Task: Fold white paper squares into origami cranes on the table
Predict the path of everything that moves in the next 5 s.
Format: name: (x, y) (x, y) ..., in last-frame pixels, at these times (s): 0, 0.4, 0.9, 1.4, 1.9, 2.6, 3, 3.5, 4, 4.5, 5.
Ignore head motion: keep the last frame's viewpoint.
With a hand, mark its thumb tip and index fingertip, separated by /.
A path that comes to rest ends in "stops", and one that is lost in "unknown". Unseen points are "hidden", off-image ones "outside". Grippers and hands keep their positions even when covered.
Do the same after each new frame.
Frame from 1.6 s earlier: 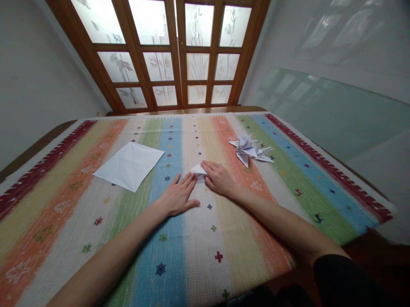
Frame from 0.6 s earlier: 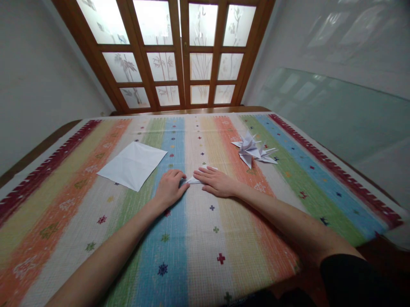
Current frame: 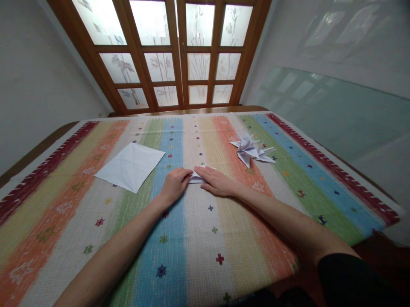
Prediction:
left hand: (190, 175)/(192, 175) (188, 176)/(187, 178) (183, 182)/(182, 185) (195, 203)/(196, 184) (194, 201)/(195, 185) (194, 179)/(201, 176) (198, 183)/(199, 184) (196, 181)/(193, 181) (196, 177)/(192, 181) (196, 178)/(190, 181) (194, 178)/(192, 171)
right hand: (200, 187)/(192, 171) (200, 186)/(193, 171) (200, 186)/(191, 175) (199, 196)/(191, 175) (218, 203)/(209, 182) (212, 179)/(206, 177) (210, 180)/(209, 182) (210, 174)/(210, 177) (209, 172)/(211, 176) (209, 173)/(212, 175) (210, 173)/(212, 172)

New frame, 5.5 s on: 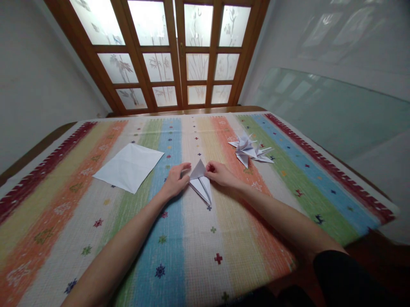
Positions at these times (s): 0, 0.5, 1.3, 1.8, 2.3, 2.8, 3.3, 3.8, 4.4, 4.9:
partly folded white origami paper: (199, 178) (198, 170) (199, 176) (199, 175) (198, 176) (199, 174) (199, 175) (201, 173) (201, 174) (196, 170)
left hand: (189, 176)/(192, 166) (193, 168)/(193, 163) (195, 177)/(193, 177) (191, 174)/(191, 174) (190, 174)/(190, 176) (189, 175)/(190, 178) (190, 179)/(188, 183) (206, 192)/(205, 174) (206, 197)/(199, 173) (203, 185)/(194, 164)
right hand: (205, 173)/(206, 173) (203, 166)/(203, 162) (205, 175)/(202, 170) (205, 173)/(203, 169) (207, 173)/(205, 176) (208, 177)/(205, 180) (208, 179)/(207, 182) (216, 180)/(207, 178) (216, 179)/(208, 176) (203, 173)/(200, 163)

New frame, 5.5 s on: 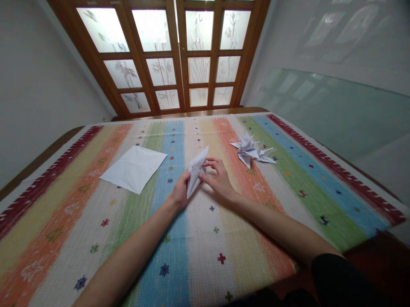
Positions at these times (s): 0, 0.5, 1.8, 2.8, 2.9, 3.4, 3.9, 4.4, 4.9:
partly folded white origami paper: (196, 170) (196, 172) (200, 166) (198, 168) (197, 167) (193, 170) (194, 181) (200, 180) (200, 180)
right hand: (199, 175)/(202, 168) (203, 177)/(206, 164) (207, 169)/(214, 161) (209, 171)/(208, 172) (209, 171)/(209, 173) (201, 172)/(204, 172) (203, 182)/(199, 182) (204, 188)/(205, 189) (205, 185)/(206, 189)

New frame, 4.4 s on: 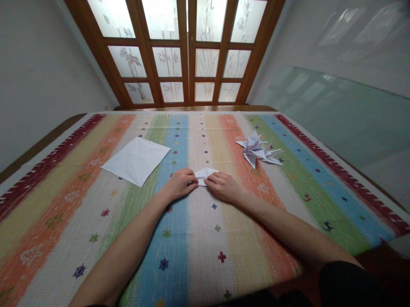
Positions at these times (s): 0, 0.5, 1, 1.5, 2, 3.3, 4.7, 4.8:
left hand: (198, 184)/(197, 186) (198, 185)/(194, 185) (196, 182)/(194, 184) (193, 179)/(190, 182) (188, 178)/(185, 182) (211, 206)/(203, 181) stops
right hand: (207, 185)/(208, 186) (208, 182)/(209, 186) (208, 179)/(209, 184) (207, 177)/(209, 181) (202, 178)/(209, 181) (206, 172)/(203, 165) (205, 172)/(203, 172) (204, 173)/(203, 173)

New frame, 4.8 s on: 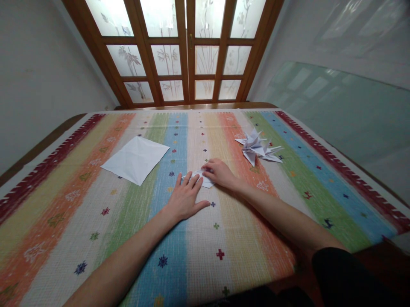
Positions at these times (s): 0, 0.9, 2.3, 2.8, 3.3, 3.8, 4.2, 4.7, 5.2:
left hand: (210, 203)/(204, 180) (191, 174)/(192, 176) (210, 203)/(206, 179) (206, 203)/(200, 178) (201, 192)/(195, 172) (208, 189)/(206, 180) (203, 180)/(203, 165) (202, 175)/(204, 175) (202, 185)/(200, 185)
right hand: (203, 171)/(202, 171) (205, 174)/(201, 176) (211, 176)/(206, 177) (208, 179)/(206, 178) (210, 180)/(205, 178) (218, 172)/(215, 168) (213, 175)/(209, 172) (211, 182)/(206, 178) (210, 188)/(212, 188)

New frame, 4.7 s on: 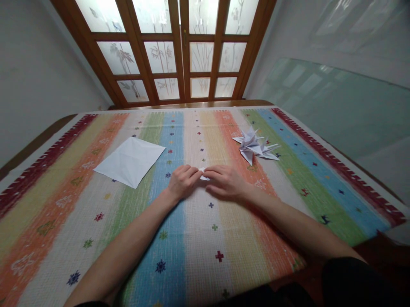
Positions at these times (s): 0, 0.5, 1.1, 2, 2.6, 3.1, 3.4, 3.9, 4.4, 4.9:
left hand: (199, 175)/(201, 175) (199, 186)/(197, 185) (195, 183)/(191, 186) (210, 201)/(205, 179) (213, 211)/(205, 182) (217, 209)/(208, 182) (217, 209)/(211, 182) (219, 209)/(210, 182) (218, 209)/(207, 182) (213, 209)/(207, 182)
right hand: (208, 183)/(203, 178) (207, 188)/(209, 188) (207, 178)/(210, 183) (206, 179)/(210, 183) (214, 179)/(219, 178) (206, 171)/(203, 169) (207, 172)/(203, 168) (207, 172)/(205, 174) (207, 177)/(203, 179) (214, 179)/(206, 178)

